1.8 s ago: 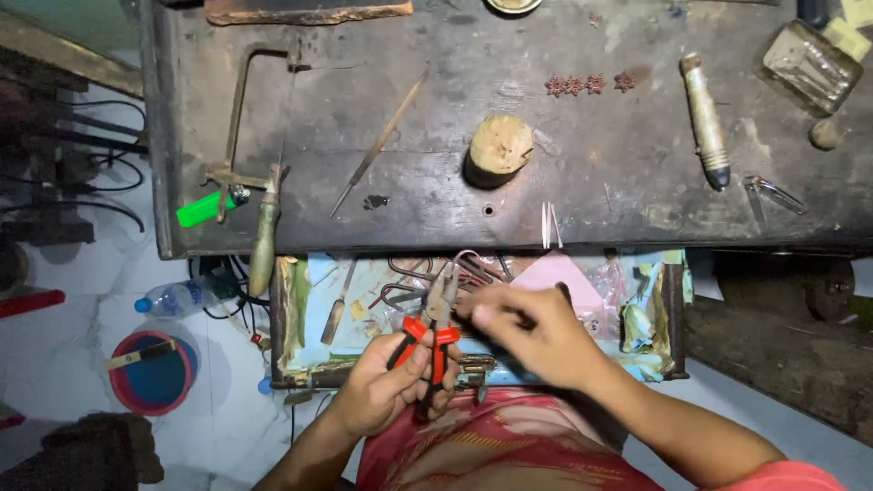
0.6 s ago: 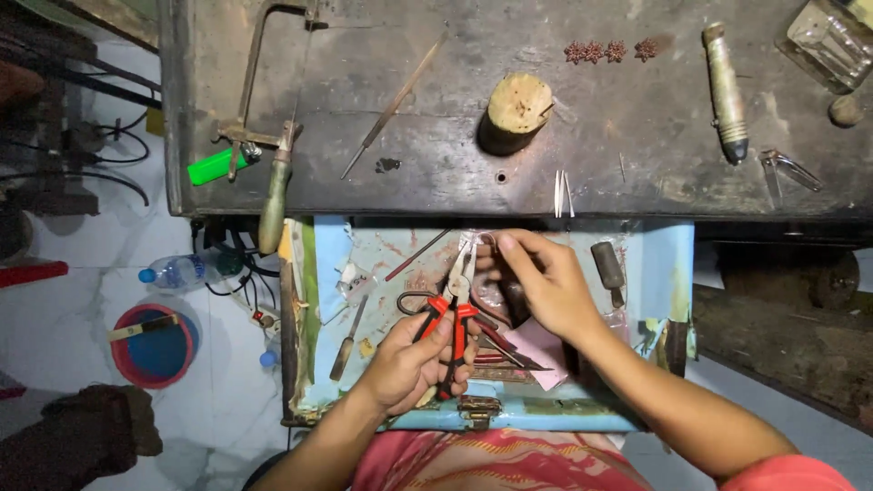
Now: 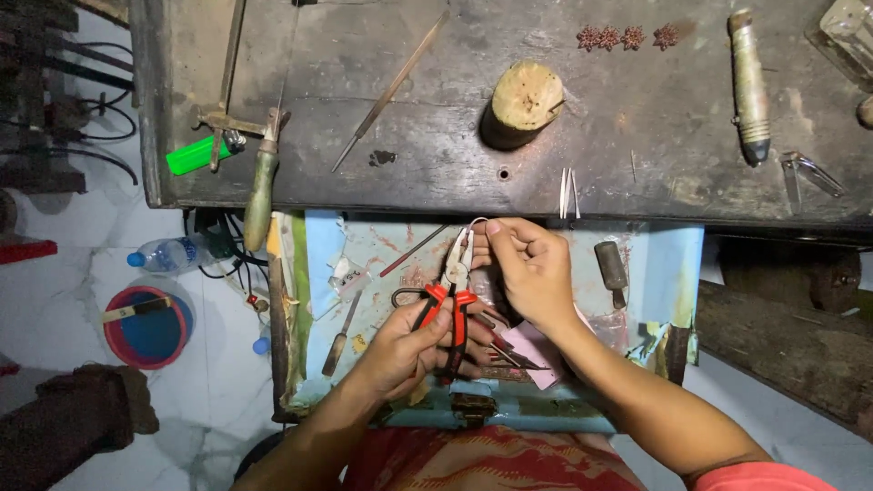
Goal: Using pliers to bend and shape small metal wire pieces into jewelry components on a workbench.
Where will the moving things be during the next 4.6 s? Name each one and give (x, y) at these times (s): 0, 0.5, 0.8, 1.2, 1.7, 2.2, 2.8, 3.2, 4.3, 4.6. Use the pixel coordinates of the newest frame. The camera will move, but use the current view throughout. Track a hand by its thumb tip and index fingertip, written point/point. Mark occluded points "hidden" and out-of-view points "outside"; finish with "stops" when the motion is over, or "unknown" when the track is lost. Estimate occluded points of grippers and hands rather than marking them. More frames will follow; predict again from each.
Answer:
left hand: (452, 314)/(484, 312) (451, 311)/(483, 310) (452, 311)/(483, 312) (450, 303)/(477, 317) (457, 305)/(483, 322) (459, 304)/(488, 317) (461, 306)/(489, 313) (462, 308)/(491, 306) (454, 297)/(482, 311) (461, 298)/(489, 312)

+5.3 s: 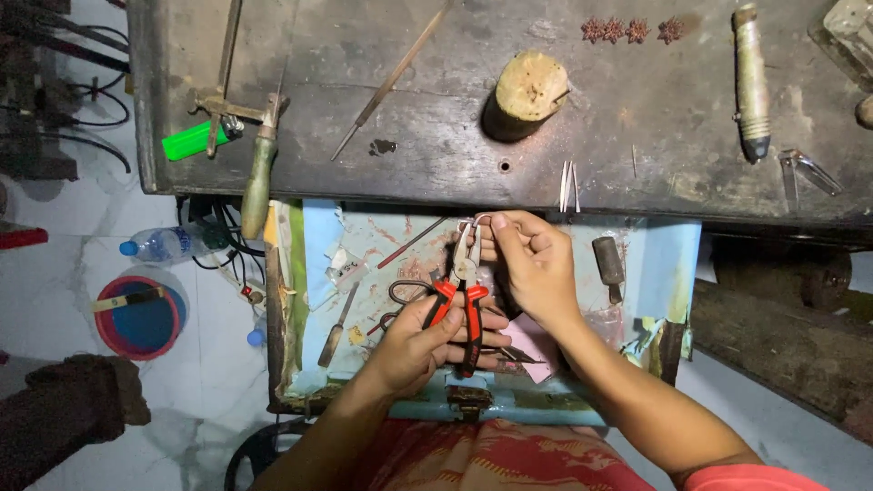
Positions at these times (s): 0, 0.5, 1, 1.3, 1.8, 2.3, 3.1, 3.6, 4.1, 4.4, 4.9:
red and black handled pliers: (461, 286) (460, 283) (459, 283) (456, 280) (456, 280) (458, 281) (460, 298) (476, 319) (470, 323) (465, 320) (476, 318)
small curved metal wire: (484, 215) (482, 214) (480, 214) (480, 211) (478, 211) (477, 212) (483, 230) (514, 239) (510, 250) (514, 246) (515, 245)
left hand: (464, 308)/(491, 305) (461, 306)/(490, 303) (460, 300)/(489, 304) (454, 297)/(484, 303) (454, 290)/(484, 307) (457, 288)/(485, 307) (476, 316)/(492, 313) (481, 349)/(501, 321) (474, 353)/(497, 328) stops
right hand: (502, 217)/(485, 218) (503, 215)/(487, 218) (503, 214)/(488, 215) (498, 214)/(478, 213) (492, 218)/(476, 212) (493, 221)/(479, 215) (505, 233)/(475, 219) (528, 249)/(512, 242) (521, 262)/(515, 260) (514, 261)/(530, 227) (526, 243)/(524, 236)

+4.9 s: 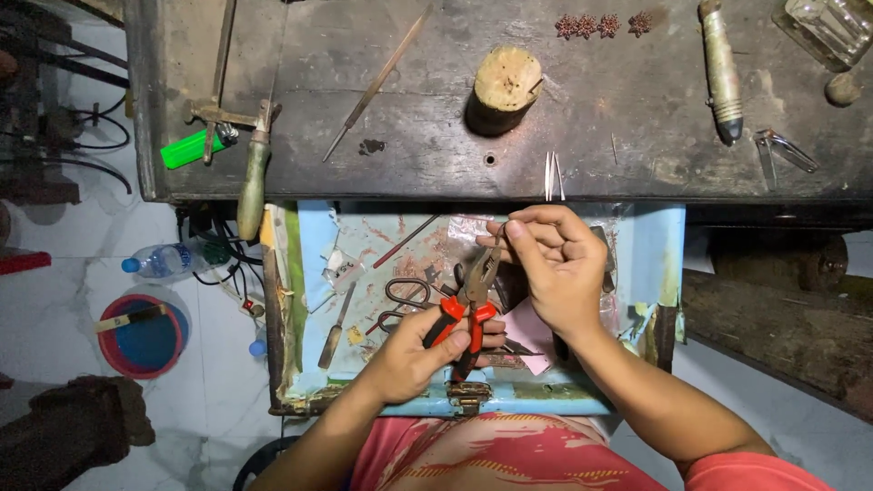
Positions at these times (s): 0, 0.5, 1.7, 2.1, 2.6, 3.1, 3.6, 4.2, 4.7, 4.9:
red and black handled pliers: (469, 306) (462, 302) (451, 298) (445, 284) (444, 276) (445, 275) (449, 273) stops
small curved metal wire: (502, 230) (499, 229) (485, 226) (476, 212) (471, 204) stops
left hand: (467, 336)/(490, 314) (455, 327)/(475, 318) (454, 322)/(483, 316) (442, 297)/(466, 311) (442, 286)/(464, 307) (444, 284)/(468, 305) (451, 283)/(473, 302) (455, 282)/(480, 299) stops
right hand: (512, 228)/(511, 221) (524, 223)/(504, 220) (505, 224)/(499, 222) (493, 211)/(468, 216) (481, 205)/(459, 211) (477, 204)/(452, 211) (480, 208)/(454, 209) (482, 212)/(460, 206) (478, 212)/(454, 203) (492, 206)/(461, 197)

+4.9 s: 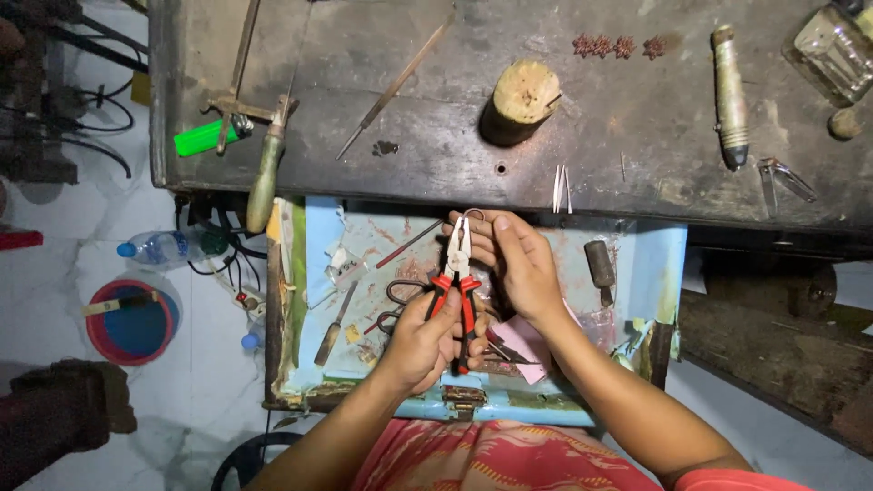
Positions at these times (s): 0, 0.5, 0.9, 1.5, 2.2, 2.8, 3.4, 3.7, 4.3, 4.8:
right hand: (499, 215)/(468, 205) (491, 212)/(478, 217) (489, 212)/(476, 217) (486, 211)/(471, 218) (489, 212)/(471, 215) (475, 210)/(459, 211) (478, 211)/(462, 210) (479, 213)/(465, 211) (491, 216)/(464, 205) (492, 217)/(467, 211)

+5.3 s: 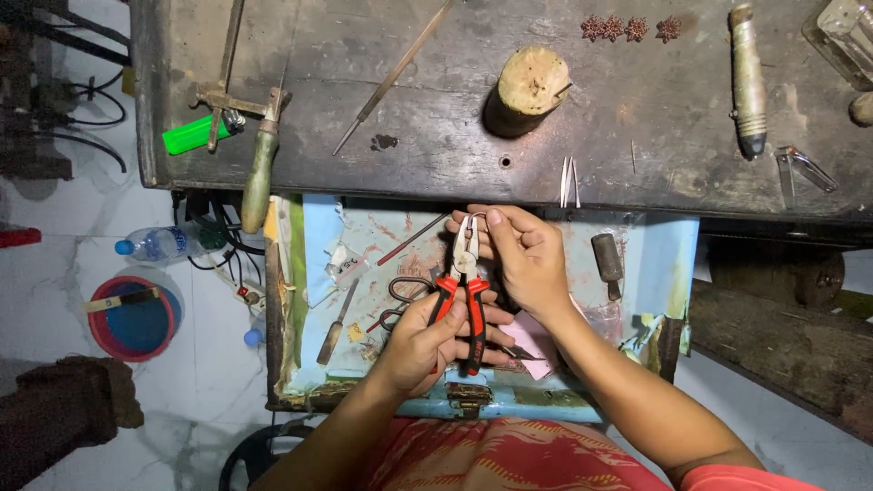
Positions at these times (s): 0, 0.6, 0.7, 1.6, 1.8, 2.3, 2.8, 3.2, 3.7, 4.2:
red and black handled pliers: (462, 281) (457, 274) (455, 273) (459, 273) (462, 283) (472, 322) (469, 319) (470, 314) (469, 313) (467, 304)
small curved metal wire: (480, 215) (471, 208) (469, 207) (467, 207) (473, 218) (483, 245) (473, 252) (473, 252) (475, 250) (473, 242)
left hand: (465, 301)/(496, 298) (458, 292)/(489, 292) (458, 288)/(487, 290) (463, 284)/(494, 291) (470, 306)/(497, 293) (474, 357)/(506, 339) (474, 354)/(506, 348) (471, 347)/(505, 333) (469, 346)/(502, 330) (471, 332)/(499, 330)
right hand: (492, 209)/(470, 204) (483, 212)/(461, 202) (480, 213)/(461, 201) (473, 216)/(456, 203) (492, 216)/(461, 204) (520, 259)/(484, 240) (508, 262)/(473, 237) (506, 262)/(476, 238) (497, 258)/(474, 239) (489, 249)/(471, 228)

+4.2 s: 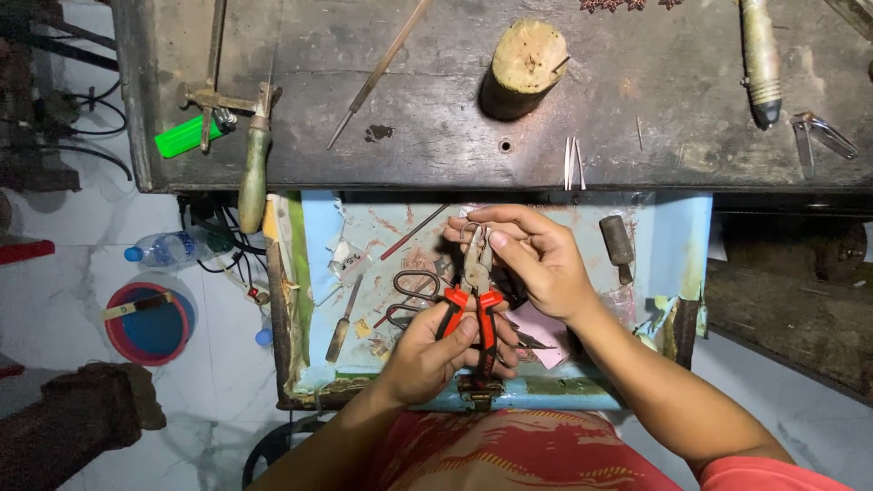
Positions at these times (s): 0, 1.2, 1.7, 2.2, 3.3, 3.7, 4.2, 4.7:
red and black handled pliers: (473, 295) (467, 262) (466, 260) (467, 288) (472, 306) (499, 283) stops
small curved metal wire: (476, 230) (465, 197) (465, 194) (480, 204) (508, 189) (532, 178) (509, 204) (506, 205)
left hand: (478, 323)/(507, 320) (469, 279)/(499, 277) (465, 274)/(495, 278) (467, 319)/(500, 297) (474, 347)/(504, 317) (500, 325)/(530, 296) (498, 318)/(528, 290) (496, 316)/(527, 292)
right hand: (493, 237)/(473, 216) (482, 208)/(458, 194) (482, 207)/(457, 195) (507, 215)/(476, 197) (521, 190)/(508, 172) (568, 193)/(540, 150) (543, 212)/(513, 190) (536, 212)/(509, 193)

